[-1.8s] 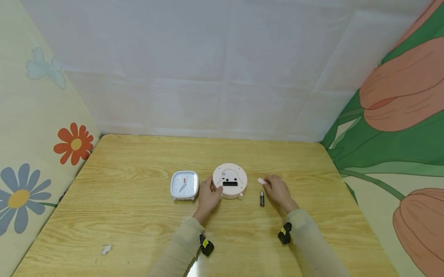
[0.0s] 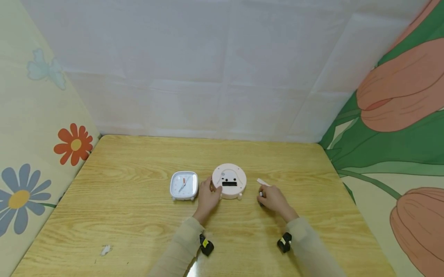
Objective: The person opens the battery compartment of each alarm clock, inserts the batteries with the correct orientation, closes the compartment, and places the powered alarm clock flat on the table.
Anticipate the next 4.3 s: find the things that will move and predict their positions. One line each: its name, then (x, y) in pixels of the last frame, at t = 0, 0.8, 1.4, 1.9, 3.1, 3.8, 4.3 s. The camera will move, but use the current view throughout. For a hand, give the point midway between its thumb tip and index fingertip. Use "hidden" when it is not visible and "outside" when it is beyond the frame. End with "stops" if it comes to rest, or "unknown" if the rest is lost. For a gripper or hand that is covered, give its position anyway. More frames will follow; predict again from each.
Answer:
black AA battery: (261, 199) (256, 189) (251, 183) (245, 181) (242, 177) (244, 174) (242, 178)
right hand: (261, 197) (256, 186) (253, 180) (248, 178) (244, 174) (241, 174) (240, 179)

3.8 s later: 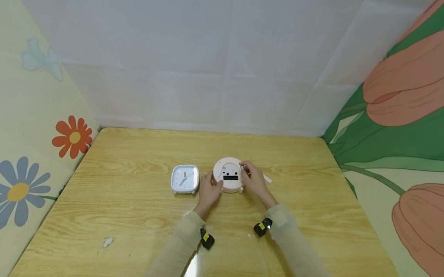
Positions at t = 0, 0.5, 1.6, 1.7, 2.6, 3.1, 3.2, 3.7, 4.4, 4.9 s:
black AA battery: (246, 169) (243, 173) (241, 177) (241, 177) (237, 177) (235, 178) (235, 178) (234, 179) stops
right hand: (243, 169) (242, 174) (241, 179) (241, 179) (240, 178) (240, 179) stops

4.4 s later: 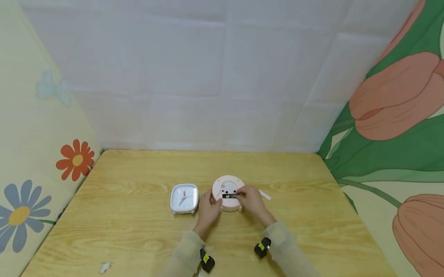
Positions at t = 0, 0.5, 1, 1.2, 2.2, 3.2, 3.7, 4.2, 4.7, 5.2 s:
right hand: (238, 197) (237, 198) (236, 199) (237, 199) (237, 198) (239, 197) (242, 193) (253, 191) (261, 194) (266, 199)

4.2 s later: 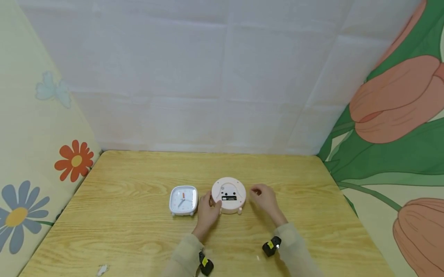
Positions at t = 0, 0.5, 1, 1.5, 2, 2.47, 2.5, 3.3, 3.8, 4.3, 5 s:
pink battery cover: (264, 198) (264, 198) (261, 195) (260, 196) (260, 195) (259, 195) (259, 195) (256, 194) (250, 192) (244, 193) (233, 195)
right hand: (253, 193) (261, 196) (265, 201) (265, 201) (266, 200) (264, 200) (264, 200) (261, 198) (255, 198) (250, 197) (240, 199)

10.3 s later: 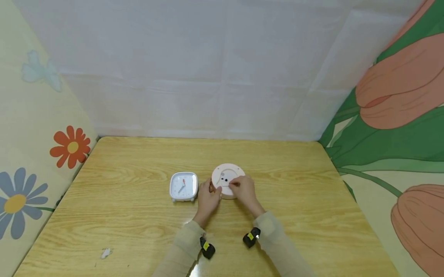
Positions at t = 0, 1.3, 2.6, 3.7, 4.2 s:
right hand: (231, 186) (231, 186) (245, 177) stops

